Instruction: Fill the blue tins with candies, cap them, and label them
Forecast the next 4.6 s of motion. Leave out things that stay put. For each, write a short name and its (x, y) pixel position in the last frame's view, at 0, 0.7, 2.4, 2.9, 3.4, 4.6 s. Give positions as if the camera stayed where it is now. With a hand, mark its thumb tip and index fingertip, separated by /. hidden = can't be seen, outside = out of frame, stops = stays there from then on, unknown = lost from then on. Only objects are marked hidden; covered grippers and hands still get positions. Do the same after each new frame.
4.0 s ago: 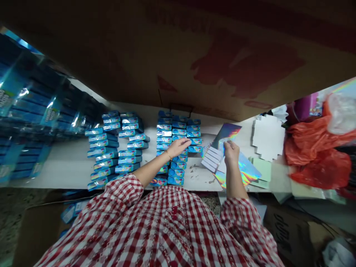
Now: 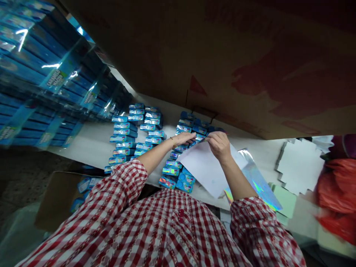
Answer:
left hand: (198, 134)/(198, 141) (204, 147)/(202, 149) (176, 108)/(179, 110) (180, 112)/(180, 110) (182, 113)/(183, 114) (175, 170)/(178, 158)
right hand: (207, 138)/(205, 141) (208, 150)/(203, 145) (189, 112)/(190, 112) (189, 114)/(188, 115) (191, 116)/(189, 117) (171, 182)/(175, 169)

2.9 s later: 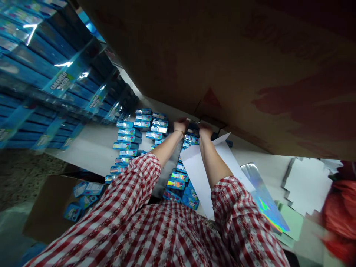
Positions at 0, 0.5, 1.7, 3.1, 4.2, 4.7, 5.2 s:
holographic sticker sheet with white backing: (211, 174) (211, 174) (211, 174) (231, 195) (241, 187) (242, 199) (269, 234)
row of blue tins: (182, 162) (182, 162) (186, 153) (171, 158) (171, 149) stops
left hand: (189, 121)/(188, 118) (190, 121)/(191, 122) (181, 183)/(184, 169) (183, 167)/(186, 151) (229, 168)/(225, 170) unknown
right hand: (199, 123)/(197, 125) (200, 126)/(198, 127) (176, 196)/(180, 182) (226, 168)/(220, 168) (218, 205)/(212, 200) (213, 220)/(209, 216) (208, 236)/(203, 226)

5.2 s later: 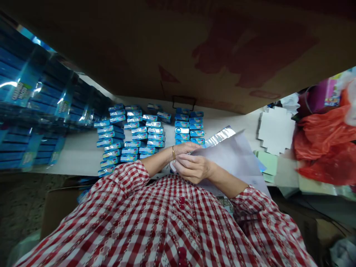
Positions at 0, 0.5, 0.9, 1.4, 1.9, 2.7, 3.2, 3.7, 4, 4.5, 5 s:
holographic sticker sheet with white backing: (225, 159) (220, 160) (205, 153) (203, 156) (199, 149) (196, 155) (196, 155) (196, 155) (196, 155) (196, 155) (208, 154)
holographic sticker strip: hidden hidden hidden hidden (197, 126) (180, 108) (179, 110) (180, 110) stops
right hand: (180, 174)/(176, 170) (193, 171)/(189, 169) (212, 141)/(206, 137) (214, 144)/(208, 140) (204, 124)/(203, 126) (184, 105)/(186, 108) (186, 109)/(186, 111) (187, 111)/(185, 110) (188, 115)/(184, 112) (184, 122)/(179, 118) (209, 136)/(204, 133)

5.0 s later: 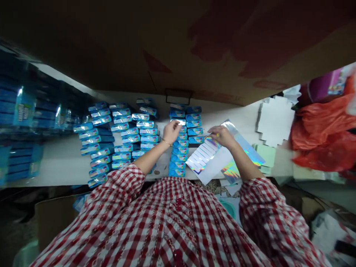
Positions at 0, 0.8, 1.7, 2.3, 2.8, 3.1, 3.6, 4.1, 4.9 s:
holographic sticker sheet with white backing: (209, 159) (211, 163) (207, 154) (201, 150) (201, 150) (201, 150) (201, 150) (201, 150) (208, 160)
holographic sticker strip: hidden hidden (213, 128) (185, 122) (173, 114) (174, 113) (175, 114) stops
left hand: (181, 125)/(181, 124) (209, 141)/(207, 143) (202, 138)/(204, 138) (183, 122)/(181, 119) (167, 114)/(163, 109) (167, 113)/(165, 108) (168, 114)/(165, 109) (185, 125)/(186, 124) (202, 139)/(201, 142)
right hand: (208, 134)/(203, 131) (214, 138)/(207, 135) (212, 137)/(209, 137) (193, 118)/(193, 120) (182, 113)/(180, 115) (182, 113)/(182, 115) (182, 115)/(182, 115) (206, 119)/(199, 114) (211, 137)/(207, 135)

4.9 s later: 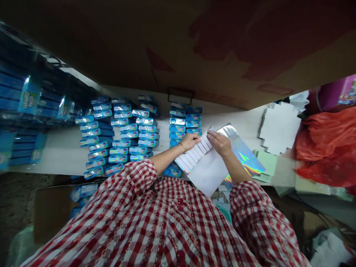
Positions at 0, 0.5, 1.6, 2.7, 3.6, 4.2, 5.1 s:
holographic sticker sheet with white backing: (203, 162) (200, 158) (194, 160) (194, 160) (208, 156) (203, 160) (198, 158)
left hand: (201, 140)/(199, 143) (200, 140)/(198, 142) (175, 124)/(173, 120) (167, 123)/(172, 120) (210, 139)/(209, 142) (209, 142)/(212, 142) (188, 127)/(193, 128)
right hand: (210, 139)/(206, 137) (209, 135)/(205, 133) (184, 124)/(186, 127) (182, 127)/(178, 121) (217, 136)/(213, 130) (214, 140)/(209, 135) (204, 132)/(205, 136)

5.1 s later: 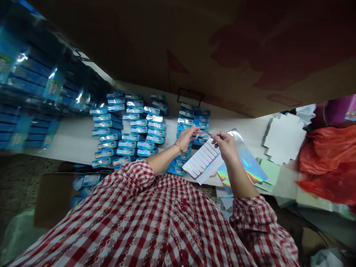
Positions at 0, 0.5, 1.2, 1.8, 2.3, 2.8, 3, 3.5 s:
holographic sticker sheet with white backing: (205, 160) (205, 160) (205, 160) (205, 159) (212, 159) (205, 161) stops
holographic sticker strip: (206, 133) (181, 131) (183, 128) stops
holographic sticker strip: hidden hidden hidden hidden (233, 136) (197, 138) (187, 138) (180, 134)
left hand: (197, 127)/(201, 129) (176, 128)/(176, 127) (174, 129)/(179, 125) (210, 145)/(211, 142) (210, 141)/(215, 141) (191, 133)/(195, 135) (182, 135)/(182, 134) (175, 133)/(174, 128)
right hand: (212, 133)/(212, 137) (185, 129)/(186, 132) (187, 134)/(184, 127) (218, 134)/(214, 133) (228, 143)/(226, 142) (206, 138)/(206, 140) (192, 137)/(193, 139) (185, 133)/(185, 135)

